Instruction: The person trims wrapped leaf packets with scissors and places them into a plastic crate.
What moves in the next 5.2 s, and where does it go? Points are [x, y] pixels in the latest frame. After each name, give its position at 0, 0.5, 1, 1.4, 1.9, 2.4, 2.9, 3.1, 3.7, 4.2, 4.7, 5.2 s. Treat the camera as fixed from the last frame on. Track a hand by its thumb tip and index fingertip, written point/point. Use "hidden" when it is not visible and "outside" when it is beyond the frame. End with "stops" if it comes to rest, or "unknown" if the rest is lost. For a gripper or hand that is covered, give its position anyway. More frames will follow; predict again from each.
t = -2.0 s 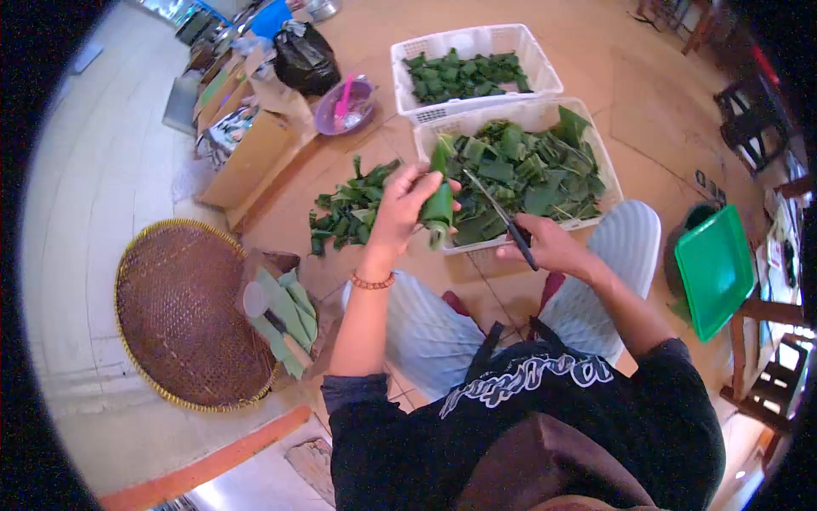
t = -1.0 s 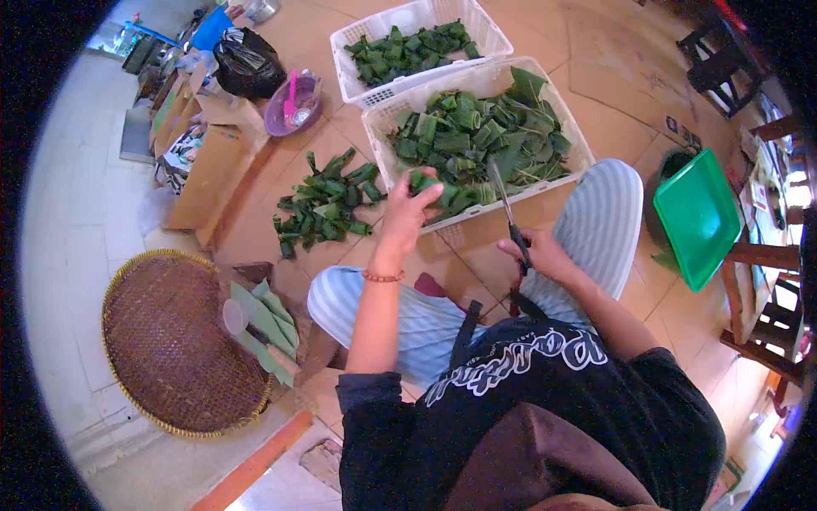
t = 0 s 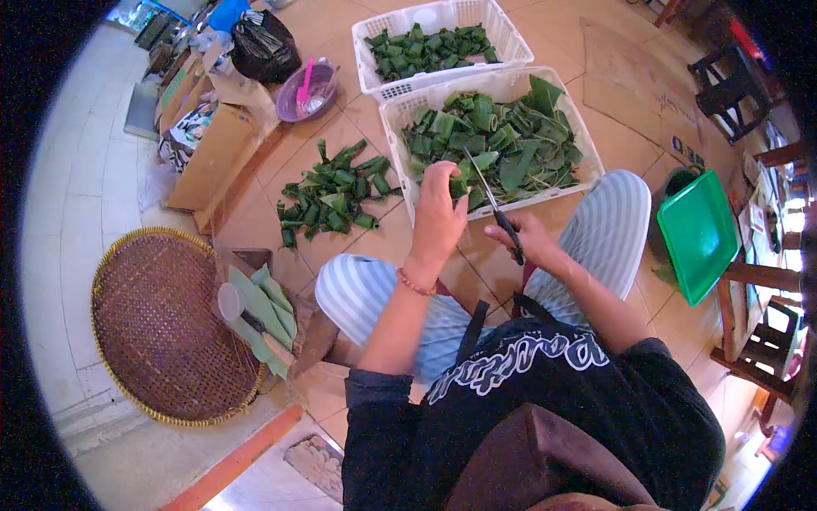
black-handled scissors: [498, 213] [505, 222] [508, 221] [501, 230] [488, 216] [471, 188] [504, 218] [508, 221] [503, 230] [490, 206] [491, 216] [492, 214]
wrapped green leaf packet: [380, 184] [380, 184] [380, 184] [380, 184] [368, 178] [370, 166] [458, 224] [459, 225] [434, 169] [458, 184] [450, 186] [419, 60]
left hand: [463, 196]/[456, 170] [459, 204]/[446, 181] [392, 79]/[379, 75] [386, 176]/[376, 176] [373, 175]/[357, 171] [367, 138]/[380, 144] [473, 202]/[477, 204] [477, 203]/[480, 205] [447, 164]/[434, 154] [467, 186]/[457, 166] [461, 186]/[451, 169] [370, 69]/[379, 72]
right hand: [486, 233]/[493, 234] [494, 237]/[512, 251] [497, 235]/[505, 249] [494, 245]/[507, 256] [479, 233]/[495, 244] [466, 218]/[485, 211] [498, 248]/[518, 230] [504, 247]/[524, 238] [494, 254]/[498, 251] [480, 229]/[484, 233] [481, 233]/[491, 243] [481, 228]/[493, 243]

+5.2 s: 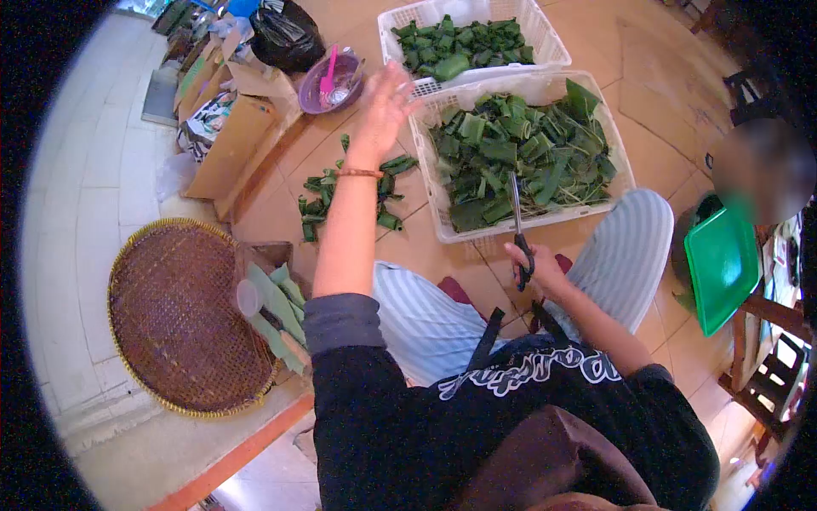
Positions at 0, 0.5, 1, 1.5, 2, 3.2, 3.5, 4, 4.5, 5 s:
black-handled scissors: [520, 234] [506, 248] [495, 238] [490, 228] [514, 251] [513, 245] [515, 249] [514, 236] [502, 236] [500, 237]
wrapped green leaf packet: hidden hidden [365, 191] [405, 197] [474, 249] [470, 213] [470, 212] [470, 60] hidden hidden
left hand: [395, 76]/[406, 77] [393, 175]/[390, 170] [381, 185]/[374, 184] [413, 176]/[418, 184] [491, 230]/[488, 230] [487, 213]/[467, 200] [484, 213]/[464, 203] [434, 71]/[435, 69] [388, 175]/[386, 171] [399, 197]/[399, 190]
right hand: [507, 248]/[518, 263] [498, 264]/[511, 272] [486, 258]/[500, 262] [481, 259]/[498, 246] [505, 281]/[526, 267] [499, 269]/[510, 266] [501, 264]/[522, 274] [503, 252]/[516, 268] [491, 251]/[512, 264] [490, 257]/[509, 265]

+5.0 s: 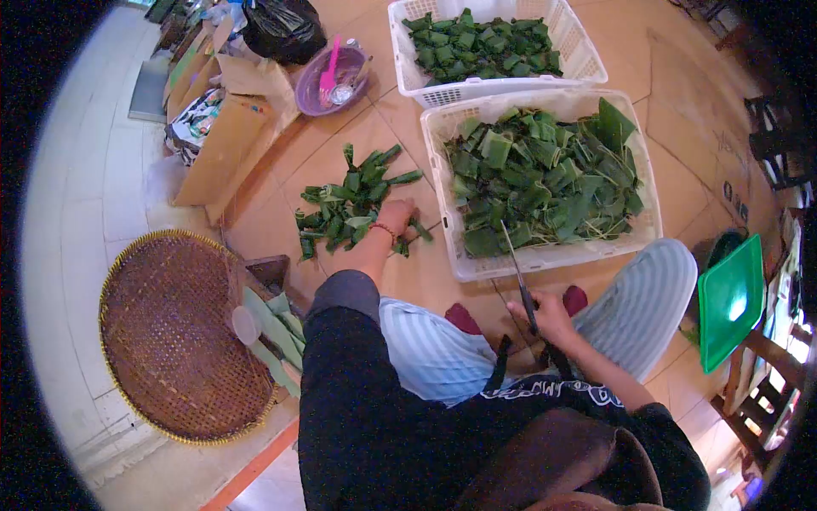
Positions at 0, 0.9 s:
black-handled scissors: [522, 284] [538, 304]
wrapped green leaf packet: [402, 239] [501, 350]
left hand: [407, 215]/[407, 207] [500, 269]/[504, 262]
right hand: [512, 307]/[528, 312] [526, 343]/[548, 320]

